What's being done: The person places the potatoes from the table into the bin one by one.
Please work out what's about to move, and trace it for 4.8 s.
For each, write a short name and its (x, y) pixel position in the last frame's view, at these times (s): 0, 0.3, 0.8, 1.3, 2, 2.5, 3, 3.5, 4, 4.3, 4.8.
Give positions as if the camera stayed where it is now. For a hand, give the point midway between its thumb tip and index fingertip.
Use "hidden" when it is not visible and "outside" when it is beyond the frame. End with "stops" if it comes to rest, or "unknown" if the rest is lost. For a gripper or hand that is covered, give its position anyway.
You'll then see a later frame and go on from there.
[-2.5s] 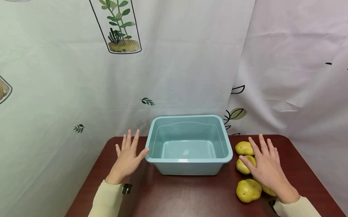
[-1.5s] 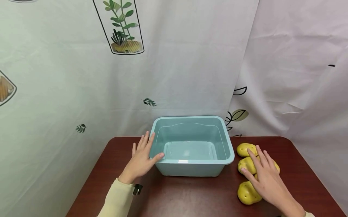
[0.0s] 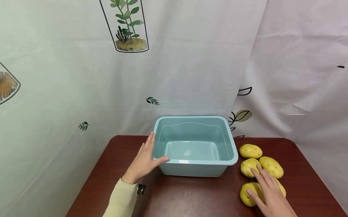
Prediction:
right hand: (248, 181) (246, 185) (245, 195) (247, 202) (251, 200) (252, 200) (250, 200) (249, 198) stops

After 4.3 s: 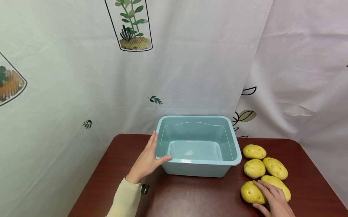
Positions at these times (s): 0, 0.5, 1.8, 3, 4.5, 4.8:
yellow potato: (253, 193) hidden (256, 187) (256, 183) (259, 178) (260, 178)

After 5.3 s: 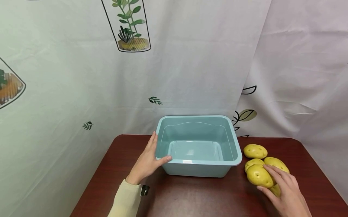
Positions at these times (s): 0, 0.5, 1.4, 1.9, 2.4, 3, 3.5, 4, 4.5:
yellow potato: (260, 176) (260, 174) (259, 170) (259, 170) (258, 168) (256, 165) (256, 163) (256, 161) (255, 157)
right hand: (260, 179) (259, 177) (260, 173) (258, 172) (258, 171) (257, 168) (258, 166) (256, 162) (258, 160)

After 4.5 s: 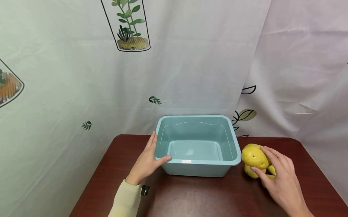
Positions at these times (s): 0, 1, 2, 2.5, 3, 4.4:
yellow potato: (255, 157) (252, 154) (245, 152) (241, 151) (237, 150) (225, 149)
right hand: (257, 160) (251, 156) (246, 156) (242, 155) (237, 154) (225, 152)

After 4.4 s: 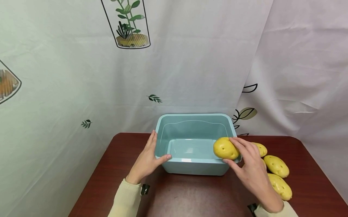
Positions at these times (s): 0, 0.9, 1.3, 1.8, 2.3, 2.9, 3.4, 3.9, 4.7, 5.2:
yellow potato: (226, 148) (219, 148) (218, 146) (217, 144) (217, 143) (216, 144) (217, 145) (213, 158) stops
right hand: (226, 151) (218, 151) (217, 150) (216, 147) (215, 146) (215, 146) (215, 146) (217, 146) (221, 145) (223, 146)

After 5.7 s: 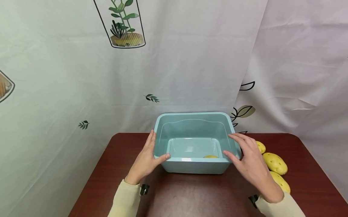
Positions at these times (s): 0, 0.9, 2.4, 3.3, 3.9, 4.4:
right hand: (226, 146) (234, 151) (245, 159) (252, 163) (256, 167) (257, 169)

